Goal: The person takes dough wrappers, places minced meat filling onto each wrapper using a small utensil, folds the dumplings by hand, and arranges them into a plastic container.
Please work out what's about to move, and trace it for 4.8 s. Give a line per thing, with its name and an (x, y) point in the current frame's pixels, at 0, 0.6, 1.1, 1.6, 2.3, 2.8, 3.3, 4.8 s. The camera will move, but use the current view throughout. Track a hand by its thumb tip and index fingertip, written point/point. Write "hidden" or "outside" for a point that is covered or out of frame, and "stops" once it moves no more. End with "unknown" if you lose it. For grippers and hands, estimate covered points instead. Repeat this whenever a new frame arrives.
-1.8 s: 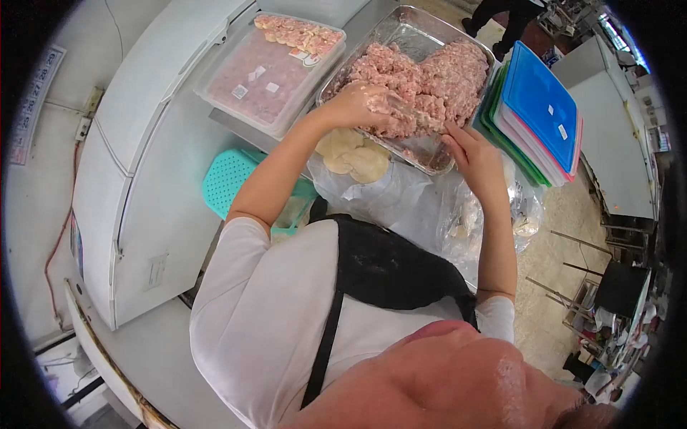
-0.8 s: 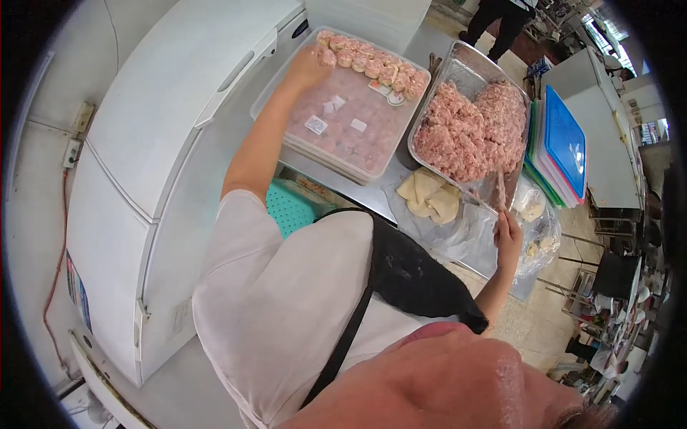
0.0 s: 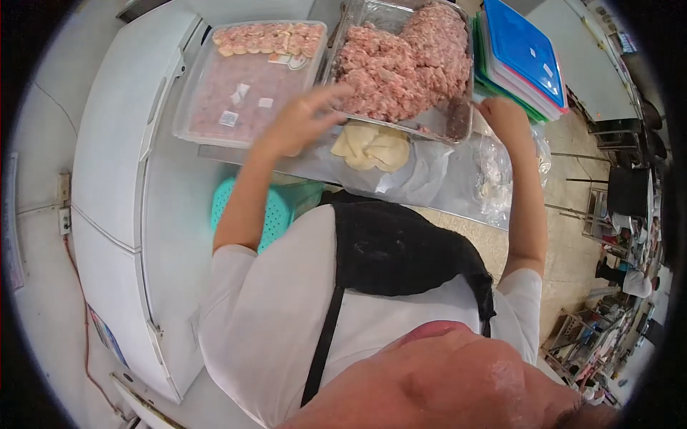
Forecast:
metal spreading knife: (470, 103) (456, 114) (433, 123) (424, 127) (422, 91) (417, 107) (464, 110) (341, 97)
dumpling (dough wrapper with meat filling): hidden hidden (377, 145) (357, 119) (387, 78) (382, 88) (416, 83) (290, 97)
left hand: (344, 118)/(350, 93) (388, 156)/(389, 149) (382, 149)/(379, 141) (351, 106)/(365, 105) (368, 75)/(381, 65) (340, 57)/(378, 53) (431, 95)/(411, 62) (314, 113)/(305, 94)
right hand: (483, 106)/(489, 111) (463, 109)/(466, 111) (431, 128)/(440, 126) (438, 127)/(450, 133) (426, 104)/(414, 103) (444, 128)/(441, 114) (485, 121)/(473, 111) (379, 117)/(377, 100)

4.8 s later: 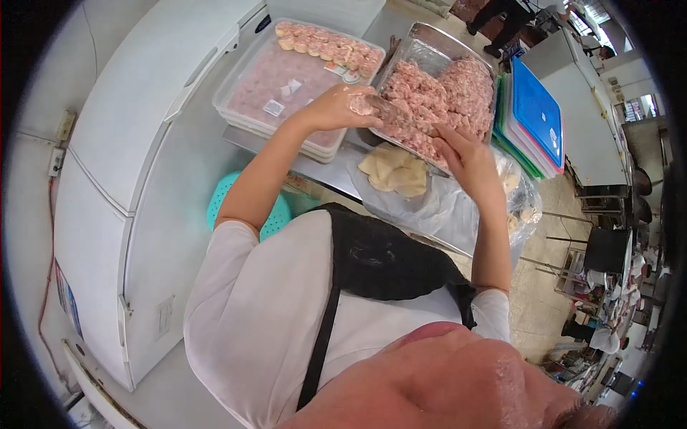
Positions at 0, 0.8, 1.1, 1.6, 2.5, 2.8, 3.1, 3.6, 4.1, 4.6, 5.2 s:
metal spreading knife: (408, 118) (461, 168) (461, 171) (467, 173) (436, 153) (452, 149) (441, 149) (436, 135) (406, 131) (448, 130) (472, 141)
dumpling (dough wrapper with meat filling): (362, 104) (274, 32) (271, 37) (287, 42) (274, 37) stops
dumpling (dough wrapper with meat filling): hidden hidden hidden hidden (391, 168) (400, 155) (395, 162) (375, 172) (368, 165) (429, 118) (436, 116)
left hand: (378, 125)/(370, 106) (276, 36)/(275, 17) (266, 37)/(272, 23) (284, 47)/(283, 23) (391, 171)/(392, 162) (396, 145)/(401, 140) (393, 150)/(398, 147) (380, 166)/(385, 166) (370, 155)/(376, 155) (418, 88)/(436, 92) (427, 88)/(447, 93)
right hand: (436, 144)/(435, 130) (460, 199)/(457, 190) (458, 203)/(456, 195) (465, 205)/(463, 197) (441, 154)/(444, 158) (457, 151)/(462, 155) (447, 149)/(452, 152) (443, 141)/(450, 148) (409, 134)/(422, 143) (453, 141)/(450, 136) (492, 168)/(490, 155)

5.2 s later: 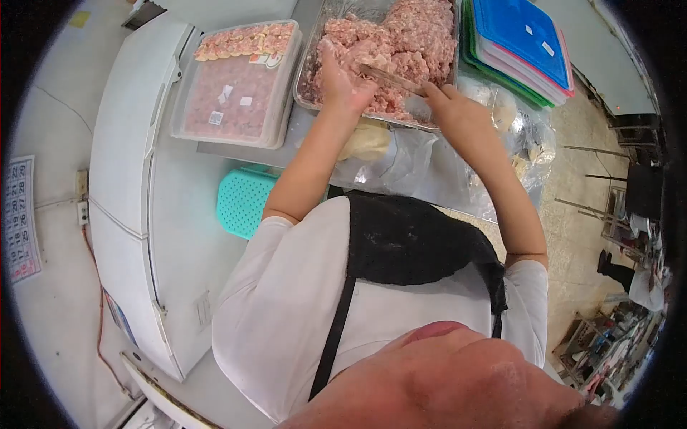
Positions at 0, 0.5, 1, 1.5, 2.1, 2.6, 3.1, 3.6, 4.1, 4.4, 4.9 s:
metal spreading knife: (397, 80) (426, 87) (397, 84) (388, 100) (390, 107) (407, 117) (422, 110) (422, 109) (406, 109) (390, 113) (354, 107)
dumpling (dough wrapper with meat filling): (357, 66) (382, 74) (351, 83) (337, 88) (279, 69) (272, 61) stops
dumpling (dough wrapper with meat filling): hidden hidden hidden hidden hidden hidden hidden (349, 136) (350, 144) (339, 134) (331, 139)
left hand: (326, 43)/(364, 36) (409, 88)/(401, 42) (380, 93)/(364, 76) (356, 104)/(347, 72) (290, 91)/(291, 63) (275, 68)/(268, 36) (278, 76)/(284, 50) (344, 138)/(344, 127) (360, 164)/(368, 151) (344, 157)/(353, 134) (332, 145)/(331, 140)
right hand: (436, 107)/(432, 90) (462, 108)/(454, 98) (430, 99)/(423, 82) (421, 117)/(415, 105) (405, 115)/(411, 106) (417, 150)/(415, 140) (444, 123)/(450, 126) (445, 109)/(448, 111) (423, 110)/(431, 115) (406, 116)/(414, 120) (363, 111)/(376, 116)

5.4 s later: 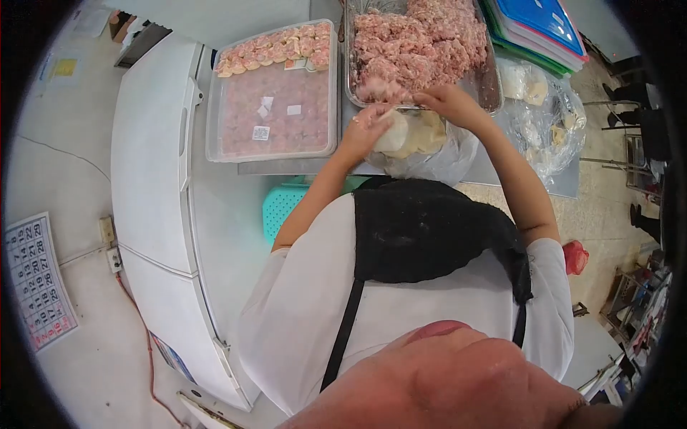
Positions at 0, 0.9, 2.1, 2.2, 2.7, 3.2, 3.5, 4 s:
metal spreading knife: (404, 99) (470, 78) (436, 69) (457, 80) (415, 88) (367, 101) (433, 109) (491, 122)
dumpling (dough wrapper with meat filling): (392, 132) (416, 62) (399, 73) (393, 75) (365, 83) (331, 85) (281, 80) (309, 57)
left hand: (388, 116)/(391, 112) (375, 42)/(406, 34) (423, 88)/(407, 71) (414, 87)/(397, 65) (390, 102)/(378, 80) (353, 110)/(343, 80) (292, 95)/(287, 77) (312, 64)/(293, 29)
right hand: (418, 97)/(422, 101) (499, 95)/(492, 78) (468, 86)/(462, 74) (474, 85)/(469, 76) (455, 104)/(450, 89) (410, 128)/(409, 109) (461, 143)/(457, 130) (504, 158)/(494, 151)

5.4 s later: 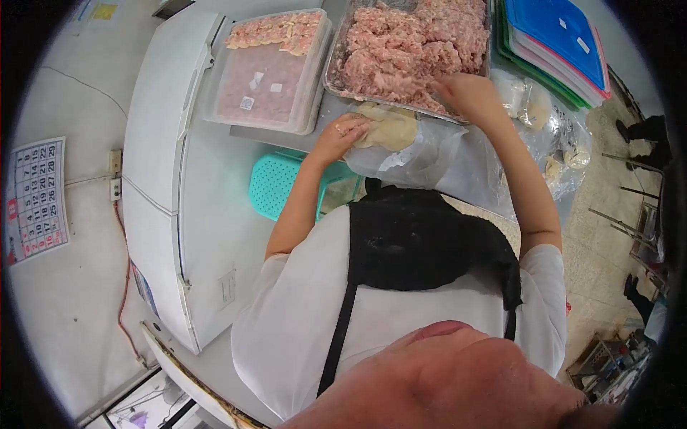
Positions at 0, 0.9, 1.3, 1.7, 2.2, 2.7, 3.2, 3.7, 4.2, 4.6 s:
metal spreading knife: (432, 89) (410, 56) (394, 72) (384, 93) (405, 95) (386, 105) (378, 81) (426, 82) (389, 65) (437, 80)
dumpling (dough wrapper with meat filling): (367, 131) (358, 48) (360, 53) (300, 39) (281, 53) (293, 53) (349, 76) (363, 68) (360, 60) (342, 61)
left hand: (364, 129)/(366, 123) (330, 33)/(348, 23) (324, 31)/(359, 29) (257, 31)/(286, 20) (301, 62)/(270, 29) (312, 58)/(309, 53) (360, 92)/(372, 63) (371, 81)/(364, 62) (368, 75)/(364, 60) (355, 80)/(348, 41)
right hand: (436, 89)/(445, 92) (414, 65)/(419, 61) (418, 101)/(424, 89) (406, 111)/(403, 101) (416, 97)/(419, 97) (406, 109)/(409, 102) (398, 98)/(402, 94) (437, 88)/(437, 79) (427, 84)/(432, 76) (444, 91)/(448, 84)

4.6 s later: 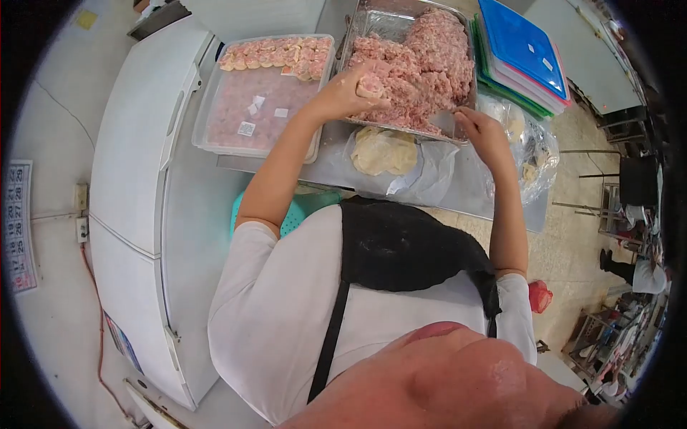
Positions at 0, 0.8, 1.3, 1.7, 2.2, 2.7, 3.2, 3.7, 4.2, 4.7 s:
metal spreading knife: (451, 107) (450, 101) (449, 112) (440, 126) (445, 120) (402, 120) (385, 113) (392, 118) (397, 105) (387, 117)
dumpling (dough wrapper with meat filling): (371, 87) (284, 73) (290, 71) (289, 71) (289, 71) (289, 71) (289, 71) (289, 71) (289, 71) hidden
dumpling (dough wrapper with meat filling): hidden hidden hidden hidden (380, 155) (371, 142) (362, 152) (369, 147) (366, 94) (321, 70)
left hand: (389, 105)/(377, 68) (292, 81)/(276, 59) (294, 71)/(279, 43) (382, 115)/(384, 98) (383, 160)/(383, 153) (370, 146)/(373, 139) (362, 151)/(372, 146) (373, 149)/(382, 147) (326, 82)/(355, 77) (285, 62)/(308, 48)
right hand: (459, 117)/(458, 111) (469, 125)/(465, 122) (465, 138)/(461, 135) (461, 129)/(465, 130) (460, 122)/(464, 126) (419, 121)/(427, 124) (395, 113)/(401, 118) (406, 118)/(410, 122) (420, 119)/(420, 109) (403, 115)/(410, 121)

